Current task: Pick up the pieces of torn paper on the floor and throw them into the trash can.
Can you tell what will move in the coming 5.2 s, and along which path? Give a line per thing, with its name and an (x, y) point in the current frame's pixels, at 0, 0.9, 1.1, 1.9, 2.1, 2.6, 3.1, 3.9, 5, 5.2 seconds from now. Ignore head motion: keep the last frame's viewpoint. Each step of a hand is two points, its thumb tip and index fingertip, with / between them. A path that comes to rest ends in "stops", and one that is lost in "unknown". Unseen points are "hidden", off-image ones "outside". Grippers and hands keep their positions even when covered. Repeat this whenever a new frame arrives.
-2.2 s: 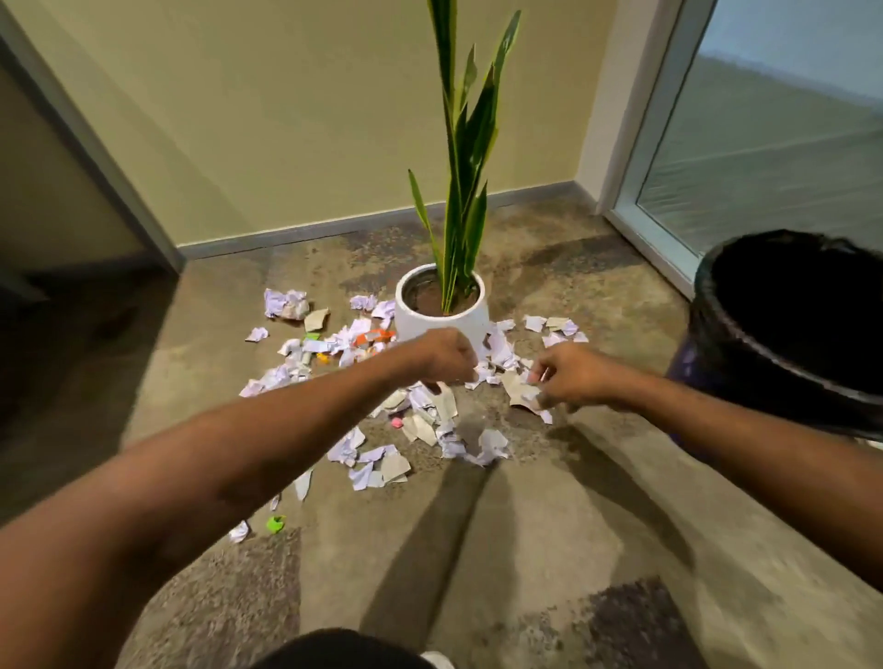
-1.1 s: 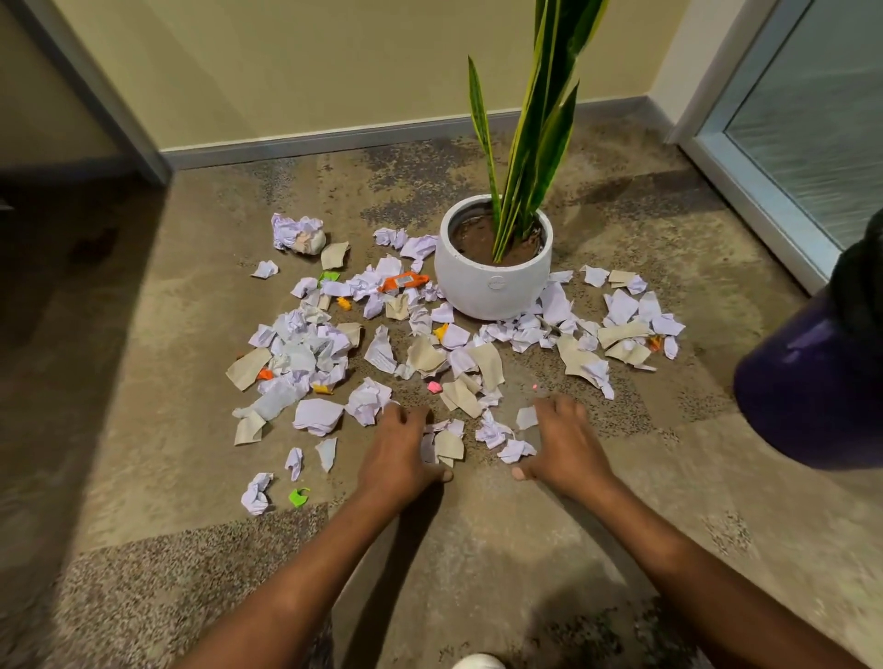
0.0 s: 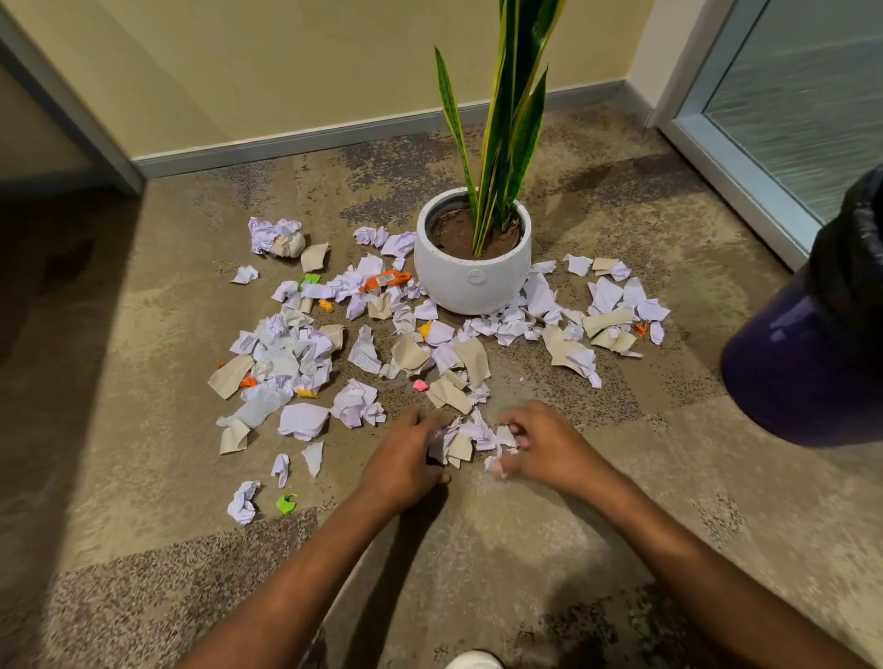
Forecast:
bunch of white and tan paper scraps: (470, 439) (509, 411) (579, 363) outside hidden hidden hidden hidden hidden hidden
bunch of tan strips and white paper scraps: (589, 342) (589, 342) (589, 342) (589, 342) (589, 342) (589, 342) (587, 349) (605, 377) (653, 332) (742, 275)
left hand: (449, 474)/(448, 413) (509, 451)/(515, 407) (576, 412)/(591, 366) outside outside (599, 310)/(598, 311) (584, 383)/(571, 347) (586, 416)/(591, 334) (643, 354)/(651, 310) (726, 294)/(738, 246)
right hand: (496, 483)/(496, 424) (512, 444)/(515, 404) (580, 405)/(591, 358) outside outside (665, 313)/(676, 291) (613, 365)/(599, 327) (603, 434)/(638, 345) (643, 367)/(661, 324) (715, 317)/(742, 276)

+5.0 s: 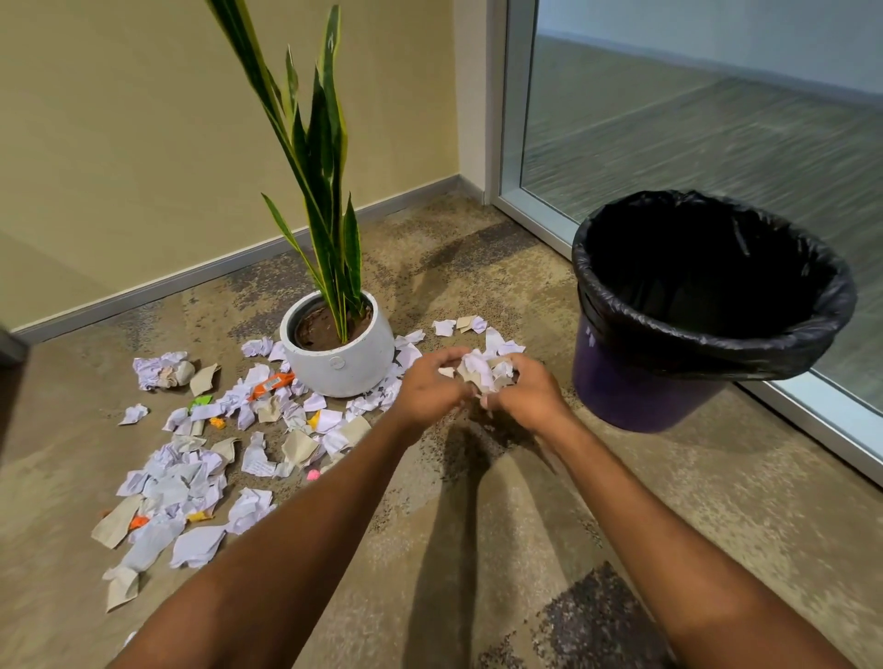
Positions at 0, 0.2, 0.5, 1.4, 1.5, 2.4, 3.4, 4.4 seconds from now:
bunch of tan strips and white paper scraps: (481, 372) (509, 315) (597, 229) hidden hidden hidden hidden hidden
bunch of crumpled white paper scraps: (502, 345) (502, 345) (502, 345) (502, 345) (502, 345) (473, 363) (492, 363) (674, 230)
left hand: (473, 393)/(473, 355) (498, 333)/(499, 294) (561, 263)/(567, 210) (496, 296)/(501, 275) (474, 314)/(478, 298) (465, 391)/(461, 367) (467, 380)/(477, 360) (625, 243)/(625, 219)
right hand: (484, 404)/(491, 364) (502, 351)/(513, 315) (579, 278)/(592, 239) (563, 262)/(558, 262) (514, 294)/(510, 292) (465, 392)/(471, 342) (477, 372)/(485, 366) (665, 245)/(671, 223)

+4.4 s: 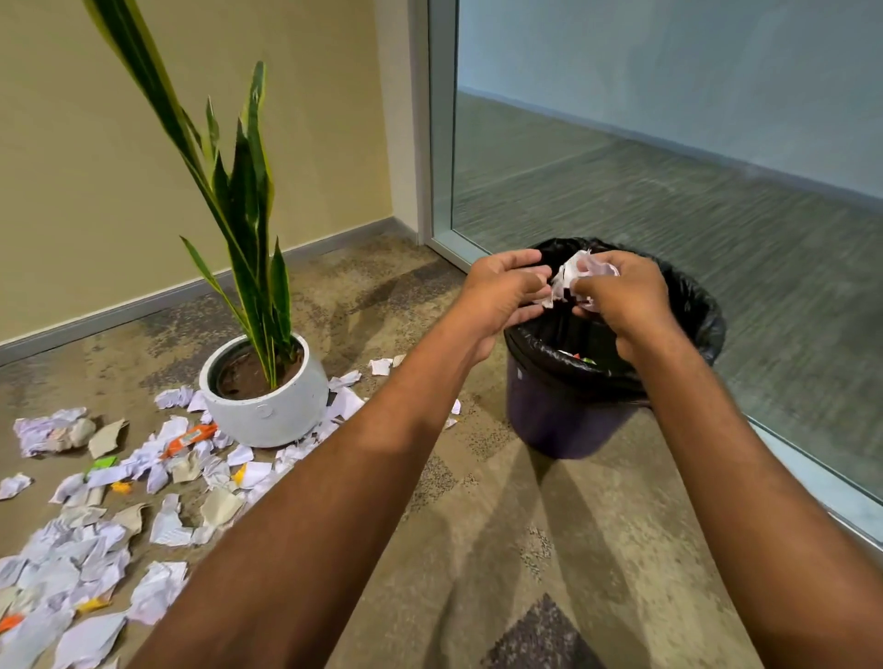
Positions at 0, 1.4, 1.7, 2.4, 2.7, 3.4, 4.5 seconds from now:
small bunch of white, tan and lilac scraps: (388, 364) (388, 364) (388, 364) (380, 357) (376, 364) (407, 380) (575, 261)
left hand: (537, 286)/(536, 264) (398, 452)/(403, 444) (389, 434)/(400, 431) (393, 441)/(393, 419) (394, 444)/(393, 420) (384, 422)/(391, 414) (512, 202)/(568, 234)
right hand: (573, 287)/(575, 268) (454, 423)/(443, 407) (455, 404)/(444, 404) (373, 382)/(378, 352) (379, 377)/(384, 364) (411, 387)/(413, 382) (629, 209)/(589, 217)

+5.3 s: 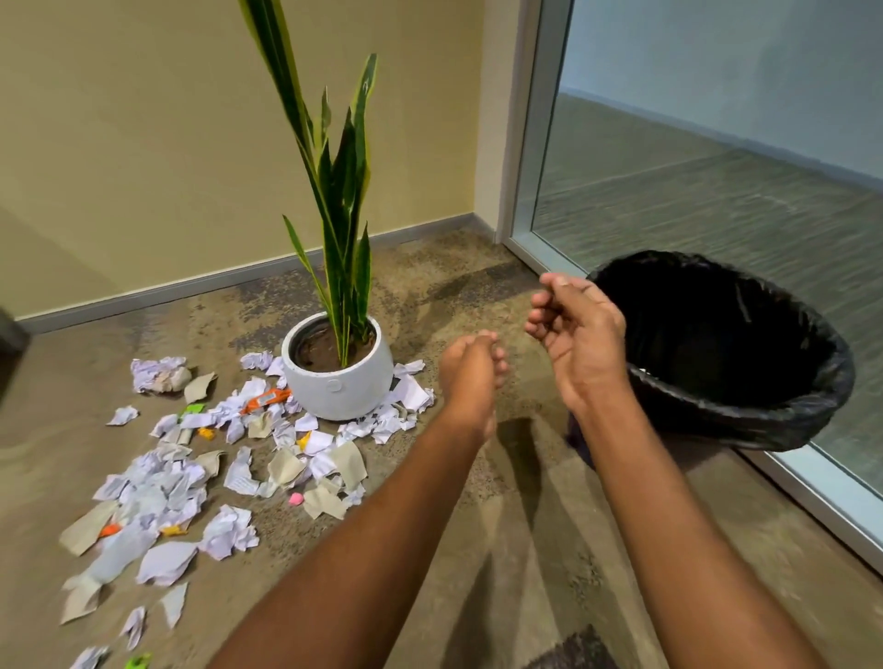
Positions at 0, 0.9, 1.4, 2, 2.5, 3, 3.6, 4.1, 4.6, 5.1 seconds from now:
bunch of torn white paper pieces: (400, 406) (399, 410) (409, 419) (428, 423) (485, 325) (708, 251) (686, 374) hidden hidden hidden
left hand: (491, 341)/(502, 344) (402, 434)/(387, 408) (416, 431)/(408, 414) (420, 438)/(430, 414) (480, 339)/(493, 309) (697, 270)/(700, 248) (687, 281)/(665, 286) (492, 307)/(500, 303) (367, 440)/(367, 435) (374, 441)/(357, 435)
right hand: (553, 286)/(542, 285) (401, 397)/(400, 370) (415, 408)/(413, 404) (430, 409)/(423, 409) (493, 312)/(483, 308) (708, 252)/(706, 238) (717, 286)/(724, 292) (534, 294)/(525, 291) (415, 405)/(420, 396) (372, 422)/(396, 394)

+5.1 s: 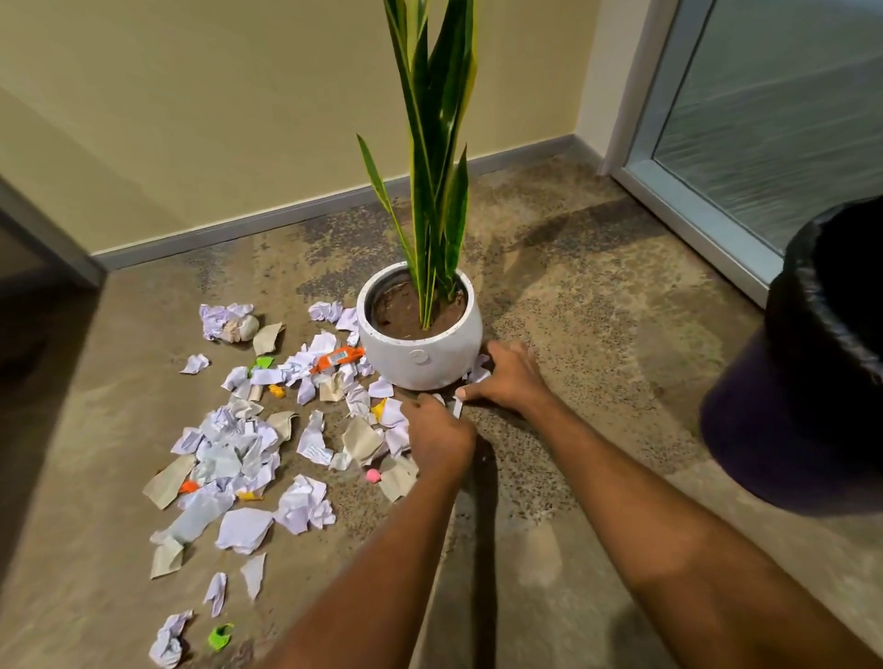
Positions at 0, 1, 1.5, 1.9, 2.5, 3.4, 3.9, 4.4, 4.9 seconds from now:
small bunch of white paper bits: (477, 372) (479, 379) (468, 407) (483, 412) (733, 252) hidden hidden hidden hidden
tiny pink scrap: hidden (484, 459) (484, 459) (484, 459) (484, 459) (484, 459) (484, 459) (485, 459) (484, 436)
left hand: (460, 421)/(439, 410) (440, 422)/(452, 422) (449, 442)/(458, 440) (470, 431)/(477, 429) (739, 297)/(746, 271) (835, 313)/(848, 286) (455, 425)/(467, 409) (381, 472)/(390, 467) (367, 478)/(383, 469)
right hand: (457, 396)/(483, 363) (474, 391)/(485, 378) (497, 403)/(493, 412) (515, 438)/(512, 429) (762, 303)/(777, 298) outside (536, 414)/(527, 422) (501, 462)/(500, 479) (497, 445)/(495, 456)

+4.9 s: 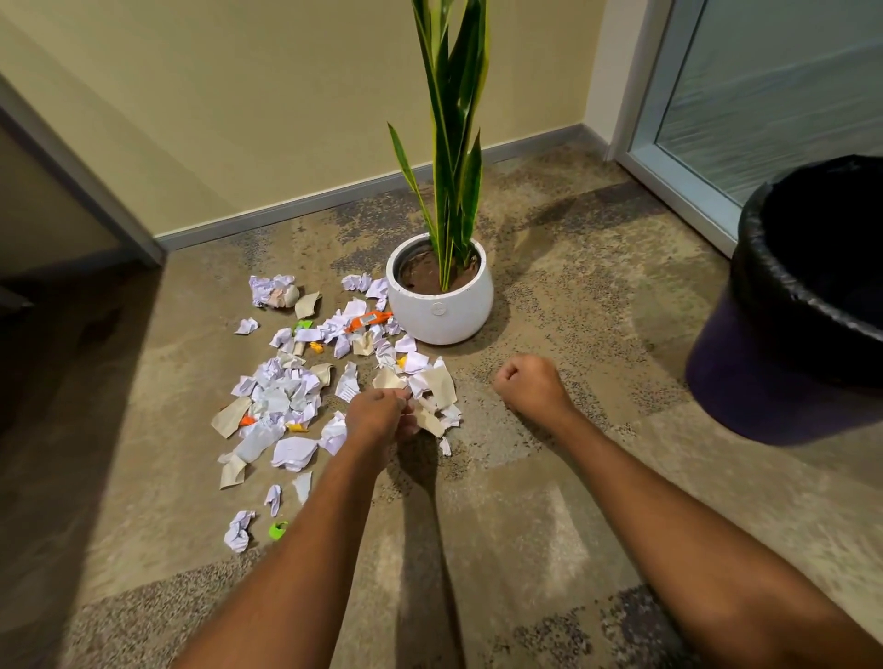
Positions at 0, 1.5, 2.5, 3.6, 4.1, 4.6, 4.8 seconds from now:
bunch of large tan and white paper pieces: (429, 396) (429, 396) (427, 405) (431, 401) (485, 341) (761, 203) outside
left hand: (400, 406)/(413, 401) (450, 385)/(458, 382) (426, 438)/(412, 390) (434, 425)/(432, 411) (497, 366)/(488, 346) (737, 252)/(721, 225) (860, 254)/(855, 219)
right hand: (510, 383)/(509, 391) (660, 272)/(651, 242) (442, 449)/(426, 373) (448, 431)/(426, 392) (498, 381)/(485, 343) (723, 284)/(733, 218) (856, 267)/(872, 201)

